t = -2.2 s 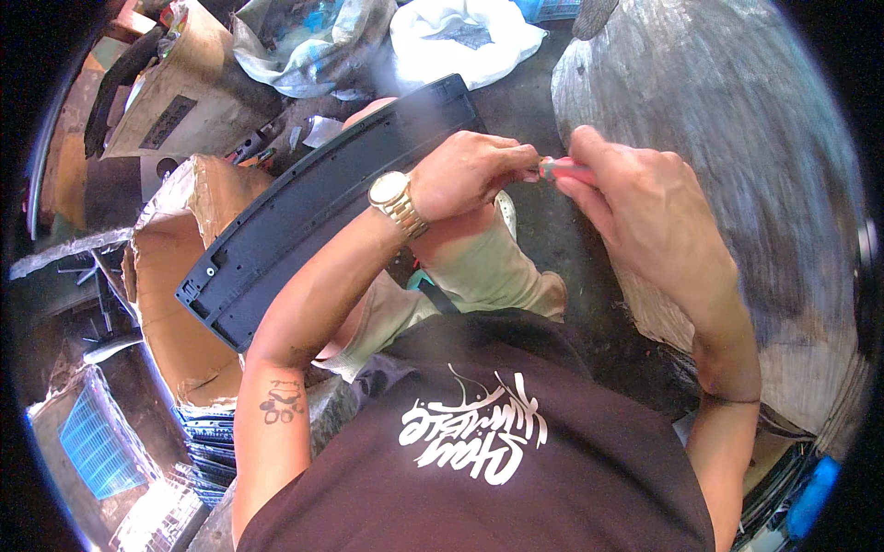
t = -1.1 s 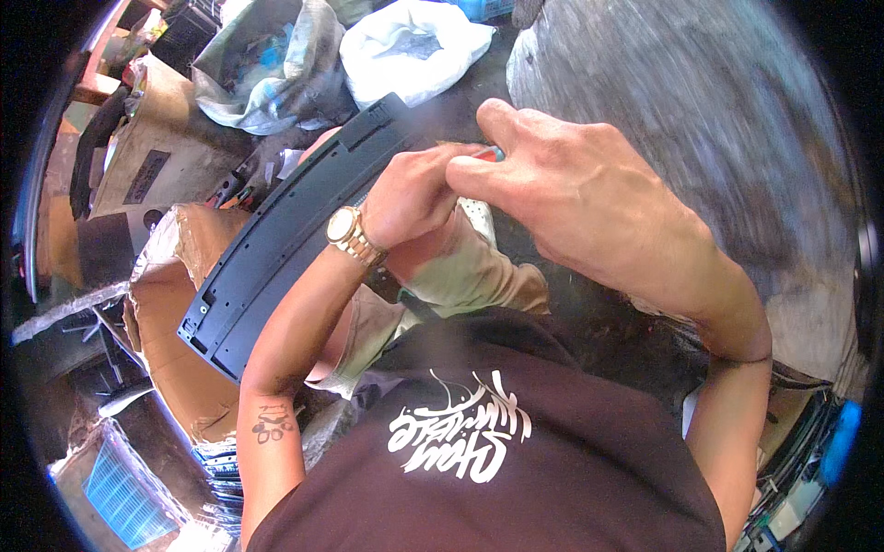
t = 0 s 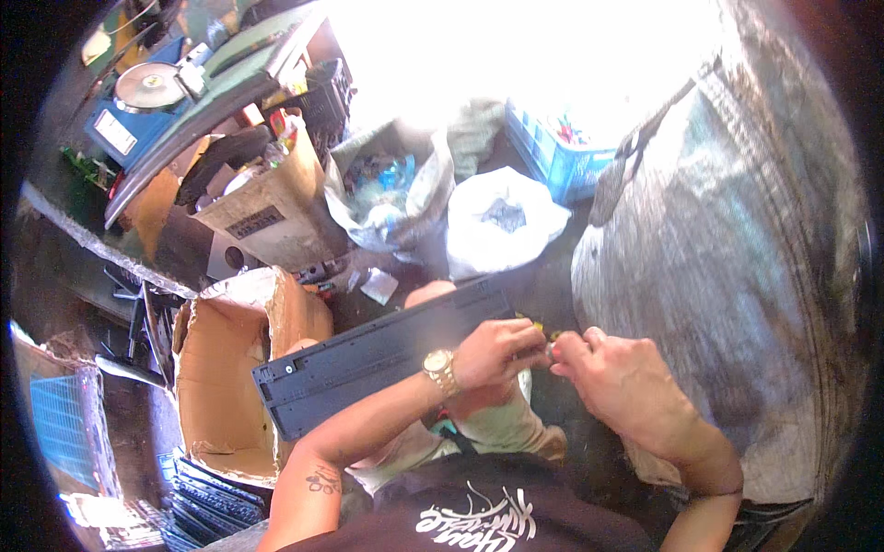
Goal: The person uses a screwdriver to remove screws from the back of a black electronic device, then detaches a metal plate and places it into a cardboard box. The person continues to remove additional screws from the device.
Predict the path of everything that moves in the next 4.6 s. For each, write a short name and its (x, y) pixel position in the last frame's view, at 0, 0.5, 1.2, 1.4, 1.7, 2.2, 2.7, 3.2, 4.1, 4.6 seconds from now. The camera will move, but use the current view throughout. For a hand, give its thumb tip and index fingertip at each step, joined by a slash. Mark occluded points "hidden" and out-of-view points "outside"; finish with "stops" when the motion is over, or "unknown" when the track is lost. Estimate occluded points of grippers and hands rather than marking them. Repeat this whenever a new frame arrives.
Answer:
red-handled screwdriver: (552, 349) (571, 328) (575, 297) (561, 333) (553, 341) (311, 342) (297, 363) (302, 377) (309, 273) (500, 332)
black keyboard back cover: (380, 356) (380, 356) (398, 364) (396, 364) (403, 363) (385, 358) (357, 374) (361, 383) (378, 371) (380, 373)
left hand: (530, 359)/(540, 346) (494, 354)/(502, 284) (354, 385)/(333, 334) (354, 384)/(333, 336) (337, 363)/(311, 314) (293, 381)/(307, 371) (277, 364)/(288, 341) (276, 361)/(292, 353) (288, 360)/(292, 350) (278, 377)/(282, 366)
right hand: (573, 389)/(569, 359) (608, 351)/(607, 317) (573, 332)/(570, 301) (536, 342)/(538, 324) (526, 342)/(533, 326) (317, 354)/(307, 330) (296, 365)/(280, 346) (298, 373)/(280, 358) (316, 318)/(324, 287) (518, 342)/(493, 313)

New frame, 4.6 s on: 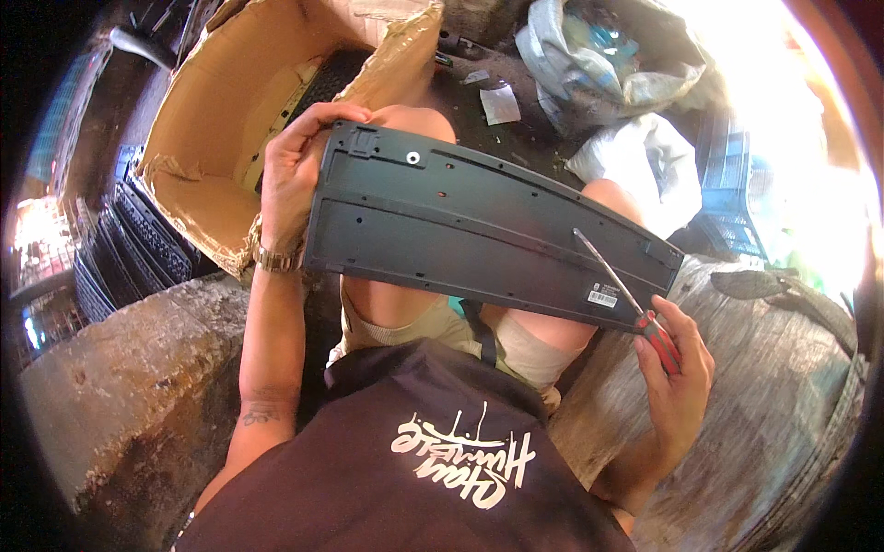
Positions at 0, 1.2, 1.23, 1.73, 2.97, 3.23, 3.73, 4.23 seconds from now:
red-handled screwdriver: (642, 317) (408, 248) (406, 253) (408, 241) (343, 240) (350, 228) hidden hidden
black keyboard back cover: (490, 228) (501, 231) (499, 230) (505, 223) (509, 240) (544, 243) (585, 33) (706, 77)
black keyboard front frame: hidden hidden hidden hidden hidden hidden (490, 229) (520, 227)
left hand: (339, 125)/(360, 116) (341, 135)/(360, 124) (341, 136)/(358, 121) (339, 132)/(344, 104) (475, 298)/(481, 286) (477, 293)/(485, 284) (521, 303)/(521, 295) (527, 232)/(496, 108)
right hand: (644, 342)/(658, 299) (419, 287)/(396, 254) (419, 289)/(396, 257) (424, 294)/(415, 255) (374, 291)/(377, 258) (373, 280)/(385, 245) outside unknown

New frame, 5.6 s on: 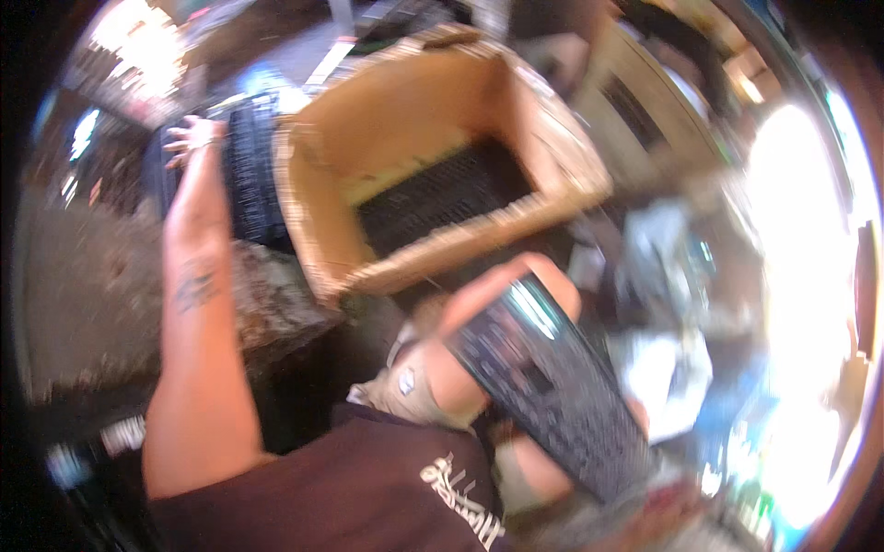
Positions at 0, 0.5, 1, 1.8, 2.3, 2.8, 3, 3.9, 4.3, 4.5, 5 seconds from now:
red-handled screwdriver: hidden (608, 462) (599, 432) (502, 465) (628, 497) outside outside (710, 509) hidden hidden hidden
clear membrane sheet with circuit traces: (552, 389) (551, 394) (553, 399) (572, 427) (601, 447) (696, 491) (666, 493) (731, 475) (686, 391) (669, 374) (674, 380)
clear sheet with white dots: hidden hidden hidden (566, 425) (552, 410) (550, 408) (576, 444) (563, 419) (571, 347) (625, 297) (702, 217)
small green circuit board: (533, 306) (533, 306) (517, 310) (525, 326) (525, 326) (525, 326) (525, 326) hidden hidden hidden hidden
left hand: (219, 119)/(187, 115) (481, 206)/(479, 186) (465, 326)/(454, 309) (518, 445)/(503, 419) (498, 374)/(505, 354) (437, 306)/(445, 299) (483, 375)/(503, 356) (505, 318)/(504, 303) (672, 179)/(673, 147) (784, 195)/(780, 178) (718, 258)/(723, 256)
right hand: (695, 476)/(703, 466) (592, 471)/(607, 454) (581, 448)/(594, 437) (472, 464)/(531, 431) (619, 471)/(620, 469) (702, 551)/(697, 549) (645, 501)/(648, 508) (730, 489)/(726, 490) (691, 405)/(695, 400) (664, 388)/(663, 384) (665, 424)/(664, 426)

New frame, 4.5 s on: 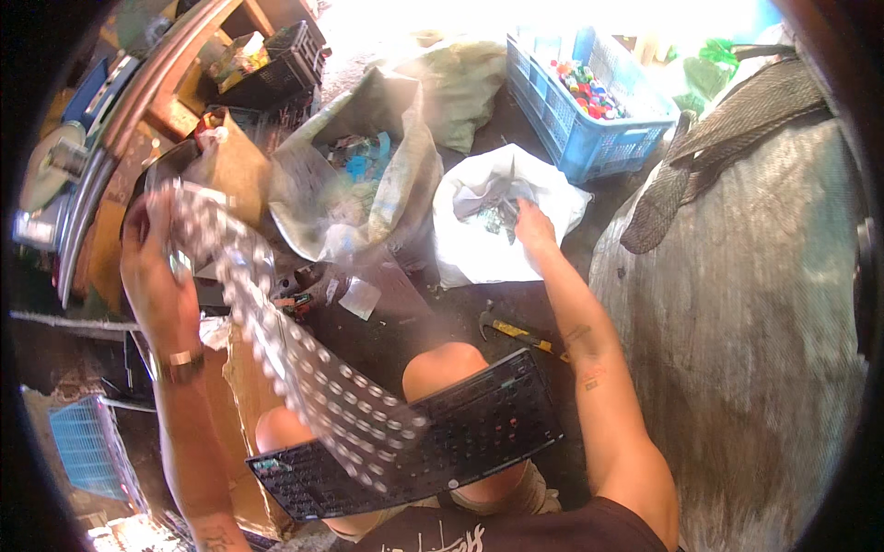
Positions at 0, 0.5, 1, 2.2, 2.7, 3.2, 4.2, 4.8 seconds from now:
red-handled screwdriver: hidden hidden hidden hidden (598, 326) (584, 314) (592, 312) (587, 317)
black keyboard front frame: (414, 442) (414, 442) (414, 442) (414, 442) (401, 417) (428, 387) (436, 390) (426, 396)
clear sheet with white dots: (297, 352) (310, 171) (328, 181) hidden hidden hidden hidden hidden
small green circuit board: hidden hidden hidden hidden (293, 428) (306, 422) (317, 429) (303, 432)
left hand: (158, 208)/(157, 199) (360, 144)/(360, 136) (339, 219)/(338, 207) (278, 276)/(283, 260) (276, 448)/(260, 437) (299, 454)/(284, 444) (313, 456)/(292, 446) (285, 462)/(272, 452)
right hand: (522, 213)/(520, 211) (572, 213)/(578, 211) (554, 226)/(567, 212) (577, 243)/(574, 234) (595, 300)/(590, 289) (562, 324)/(564, 309) (564, 321)/(571, 305) (556, 328)/(567, 311)

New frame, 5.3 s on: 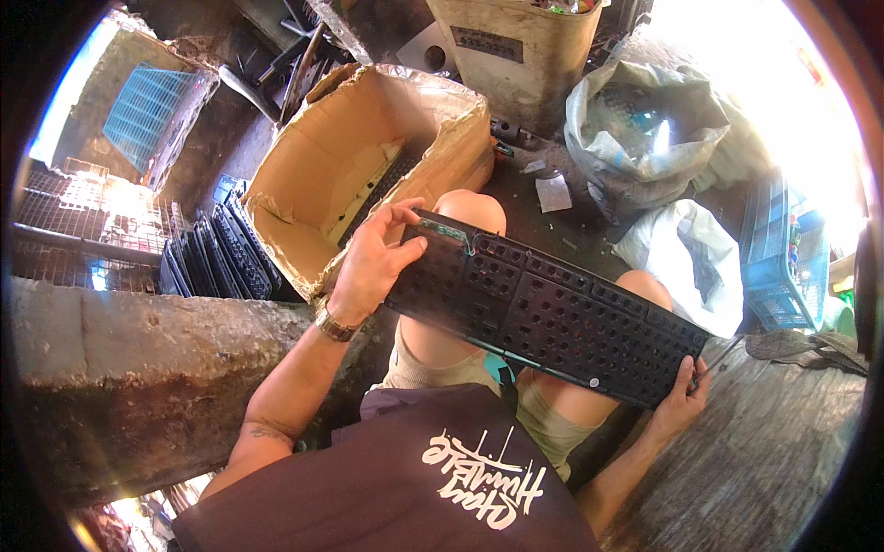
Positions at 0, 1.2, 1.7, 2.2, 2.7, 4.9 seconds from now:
red-handled screwdriver: (704, 373) (496, 237) (535, 206) (500, 207) hidden hidden
black keyboard front frame: (541, 306) (563, 312) (562, 317) (568, 325) (559, 336) (171, 277)
small green circuit board: (442, 230) (476, 240) (485, 242) (473, 252) hidden hidden
left hand: (428, 238)/(418, 225) (452, 243)/(445, 230) (461, 244)/(455, 228) (455, 247)/(449, 224) (480, 253)/(466, 208) (179, 268)/(161, 279)
right hand: (689, 358)/(693, 356) (481, 259)/(497, 237) (547, 210)/(548, 199) (478, 188)/(512, 197) (481, 263)/(477, 244) (718, 324)/(722, 316)

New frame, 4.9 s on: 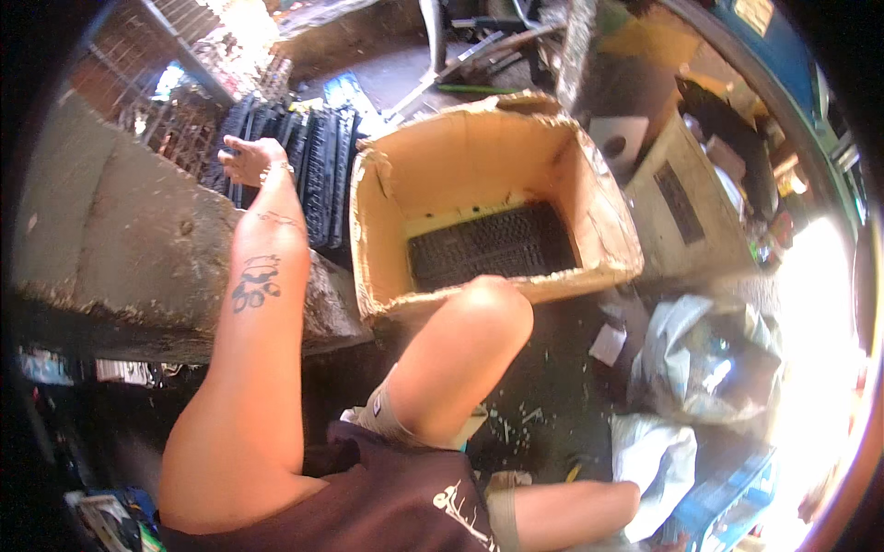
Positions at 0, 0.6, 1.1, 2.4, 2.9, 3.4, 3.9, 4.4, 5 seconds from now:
black keyboard with white label: hidden hidden (499, 233) (622, 335) (561, 477) (574, 501) (573, 496) (570, 497) (579, 534)
left hand: (250, 142)/(225, 138) (479, 212)/(480, 202) (487, 246)/(473, 215) (570, 304)/(658, 302) (499, 450)/(547, 475) (524, 501)/(564, 508) (549, 489)/(597, 481) (556, 485)/(600, 478) (632, 551)/(639, 544)
right hand: (634, 523)/(641, 518) outside outside outside outside outside outside outside outside

